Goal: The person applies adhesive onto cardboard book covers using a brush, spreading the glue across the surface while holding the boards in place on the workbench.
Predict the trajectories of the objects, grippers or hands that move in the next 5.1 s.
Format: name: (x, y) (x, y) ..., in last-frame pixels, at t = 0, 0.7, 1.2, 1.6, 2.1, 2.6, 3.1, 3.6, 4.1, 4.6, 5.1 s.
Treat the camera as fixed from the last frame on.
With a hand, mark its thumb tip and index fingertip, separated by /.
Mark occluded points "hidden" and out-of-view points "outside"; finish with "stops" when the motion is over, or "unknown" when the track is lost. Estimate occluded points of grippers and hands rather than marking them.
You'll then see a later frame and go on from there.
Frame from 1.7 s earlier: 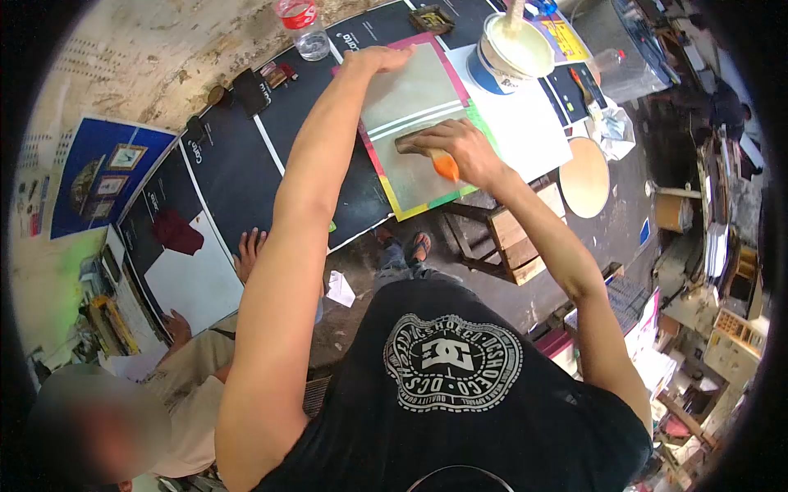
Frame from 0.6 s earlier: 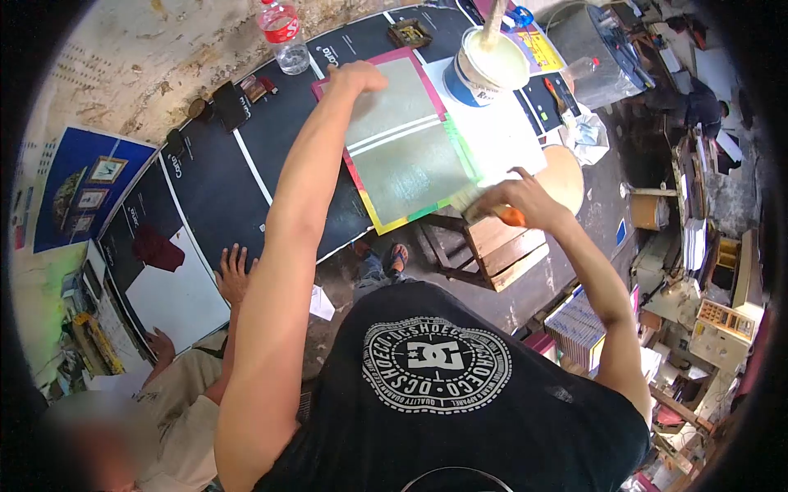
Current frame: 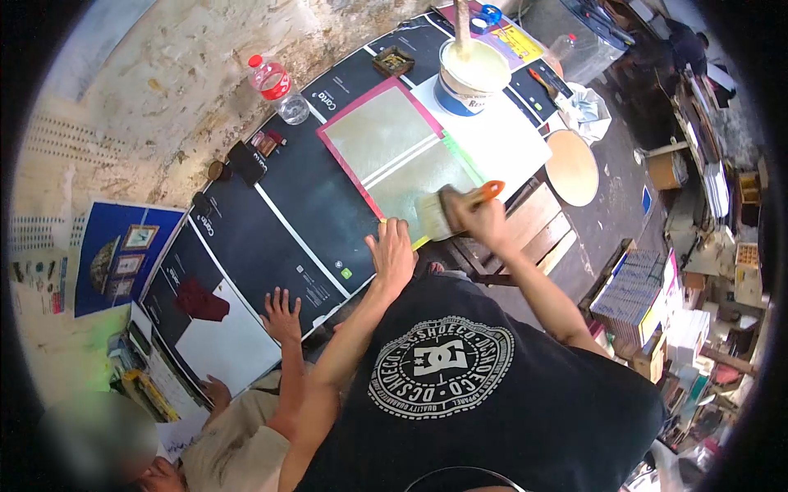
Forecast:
wide brush with orange handle: (457, 207) (469, 171) (447, 104) (400, 52) (458, 100) (538, 152) (404, 154) (466, 125) (354, 77) (313, 124) (332, 110)
cardboard book cover with pink, green and yellow edges: (401, 160) (401, 160) (401, 160) (401, 160) (401, 160) (401, 160) (391, 164) (387, 170) (393, 170) stops
left hand: (410, 251)/(405, 227) (438, 258)/(406, 227) (434, 236)/(408, 224) (436, 227)/(409, 222) (423, 218)/(409, 220) (415, 221)/(404, 221) (357, 182)/(359, 186) (345, 195)/(348, 199) (351, 188)/(352, 196) stops
right hand: (456, 201)/(468, 207) (466, 167)/(479, 167) (438, 108)/(445, 108) (393, 60)/(400, 59) (450, 95)/(458, 107) (538, 145)/(541, 146) (396, 150)/(411, 151) (458, 124)/(464, 124) (338, 89)/(352, 84) (306, 129)/(306, 115) (322, 109)/(326, 94)

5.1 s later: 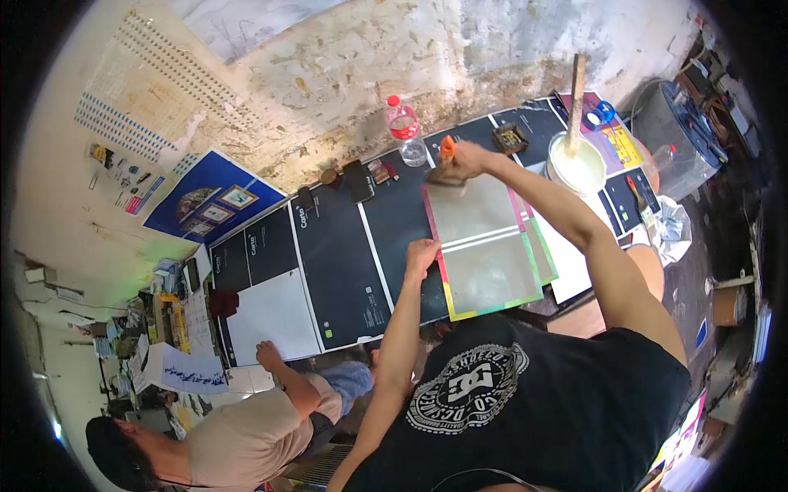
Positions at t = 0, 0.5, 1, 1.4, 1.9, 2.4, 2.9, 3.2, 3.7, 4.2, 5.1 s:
wide brush with orange handle: (446, 170) (546, 143) (620, 184) (622, 161) (628, 122) (579, 162) (588, 154) (591, 137) (504, 177) (554, 211) (669, 367)
cardboard book cover with pink, green and yellow edges: (480, 240) (447, 250) (358, 293) (270, 304) stops
left hand: (438, 244)/(437, 249) (408, 252)/(410, 256) (325, 299)/(318, 298) (377, 310)/(379, 308) (403, 348)/(407, 355) (352, 336)/(353, 334) (401, 368)/(399, 367) (395, 333)/(390, 328) (482, 315)/(466, 266) (480, 310)/(464, 266) (536, 211)/(521, 196)
right hand: (438, 166)/(445, 154) (545, 140)/(552, 137) (622, 182)/(624, 181) (641, 161)/(635, 157) (631, 124)/(631, 122) (580, 162)/(586, 155) (578, 138)/(586, 137) (573, 122)/(580, 116) (500, 176)/(507, 169) (551, 209)/(556, 205) (671, 374)/(677, 363)

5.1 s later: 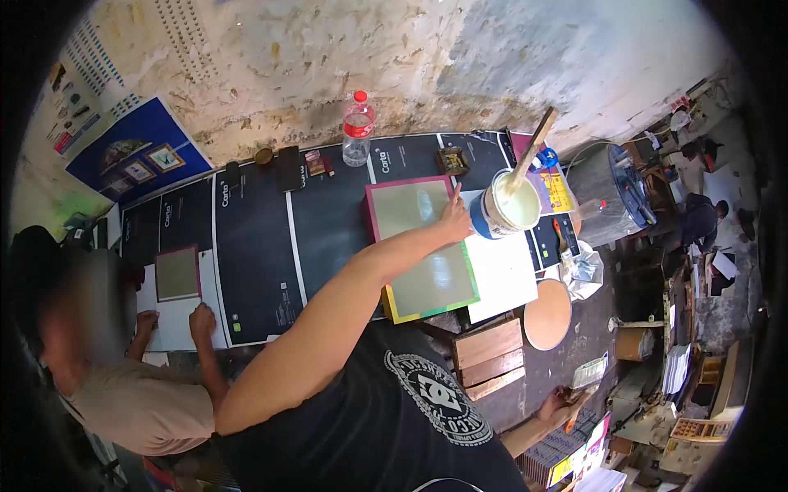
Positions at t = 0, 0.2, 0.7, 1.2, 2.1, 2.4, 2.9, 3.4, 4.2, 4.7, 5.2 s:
wide brush with orange handle: (584, 389) (572, 345) (474, 235) (439, 208) (456, 177) (480, 213) (437, 260) (465, 296) (457, 260) (460, 201) (449, 153)
left hand: (470, 236)/(457, 219) (467, 256)/(454, 220) (409, 324)/(391, 274) stops
right hand: (587, 394)/(591, 386) (579, 349)/(578, 338) (464, 232)/(471, 231) (439, 209)/(438, 203) (449, 173)/(449, 168) (468, 207)/(473, 212) (440, 254)/(447, 262) (457, 289)/(460, 301) (454, 257)/(461, 253) (454, 204)/(458, 199) (440, 154)/(446, 148)

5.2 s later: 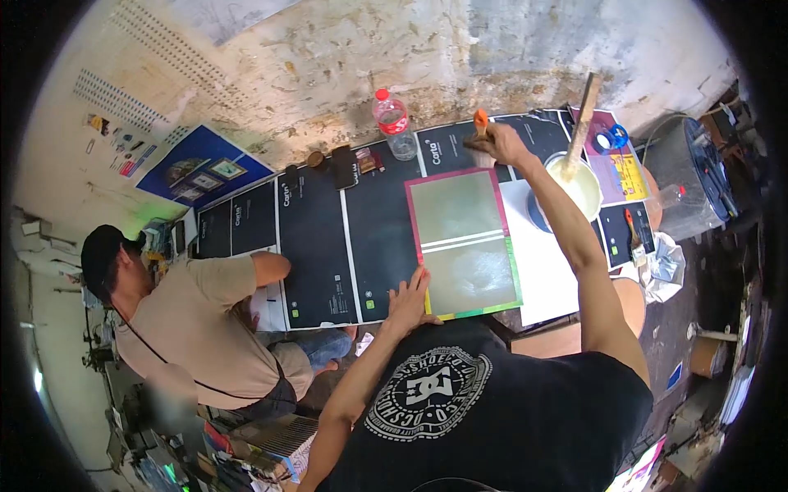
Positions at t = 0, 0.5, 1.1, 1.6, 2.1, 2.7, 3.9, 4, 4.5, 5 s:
wide brush with orange handle: (481, 141) (412, 170) (467, 143) (490, 194) (544, 234) (509, 294) (465, 172) (493, 151) (533, 260) (579, 187)
left hand: (437, 325)/(427, 273) (438, 326)/(427, 274) (439, 323)/(426, 273) (438, 325)/(423, 275) (439, 323)/(424, 273) (439, 323)/(426, 274) (442, 325)/(426, 273) (442, 324)/(426, 273) (445, 324)/(427, 274) (437, 304)/(427, 271)
right hand: (469, 144)/(478, 135) (415, 182)/(413, 169) (457, 148)/(460, 140) (486, 199)/(490, 195) (532, 231)/(543, 237) (506, 287)/(512, 298) (459, 174)/(469, 170) (475, 153)/(485, 148) (526, 253)/(534, 264) (576, 193)/(579, 181)

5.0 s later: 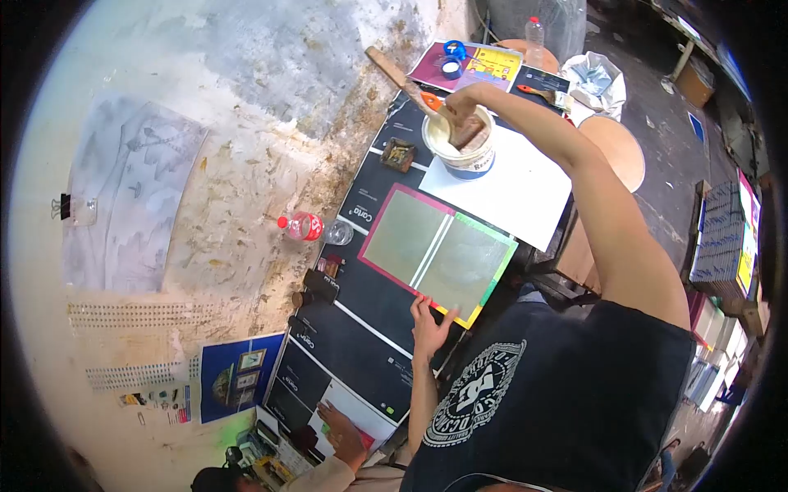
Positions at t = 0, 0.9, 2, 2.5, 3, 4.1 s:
wide brush with orange handle: (458, 123) (383, 274) (354, 306) (385, 278) (417, 310) (440, 306)
left hand: (455, 312)/(428, 298) (392, 200)/(400, 221) (404, 191)/(397, 218) (407, 194)/(402, 218) (408, 196)/(400, 199) (408, 207)/(395, 207)
right hand: (460, 130)/(455, 118) (391, 284)/(379, 279) (359, 309)/(347, 304) (392, 283)/(374, 277) (425, 312)/(414, 307) (447, 308)/(429, 302)

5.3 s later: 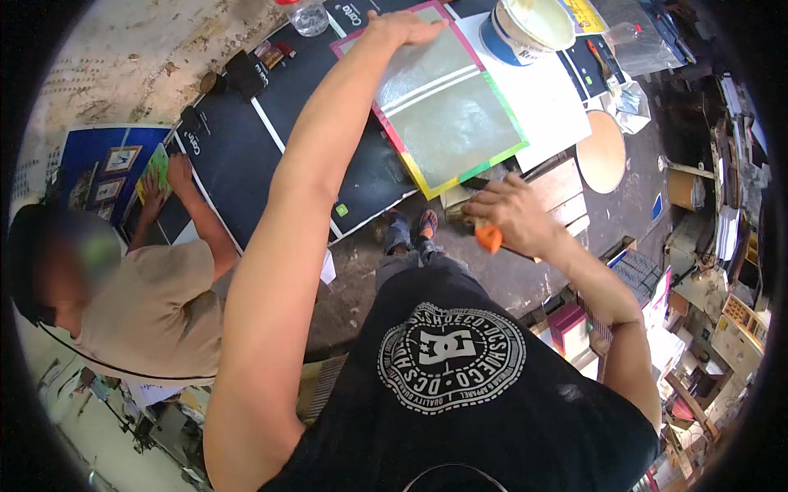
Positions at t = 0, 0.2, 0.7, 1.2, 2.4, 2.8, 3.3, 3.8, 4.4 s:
wide brush with orange handle: (474, 216) (453, 145) (466, 121) (474, 120) (527, 115) (467, 89) (451, 41) (374, 16) (364, 19)
right hand: (483, 212)/(464, 199) (456, 153)/(438, 134) (470, 122)/(454, 111) (481, 126)/(466, 123) (519, 112)/(526, 120) (455, 95)/(467, 98) (449, 49)/(453, 43) (373, 27)/(374, 16) (369, 35)/(366, 25)

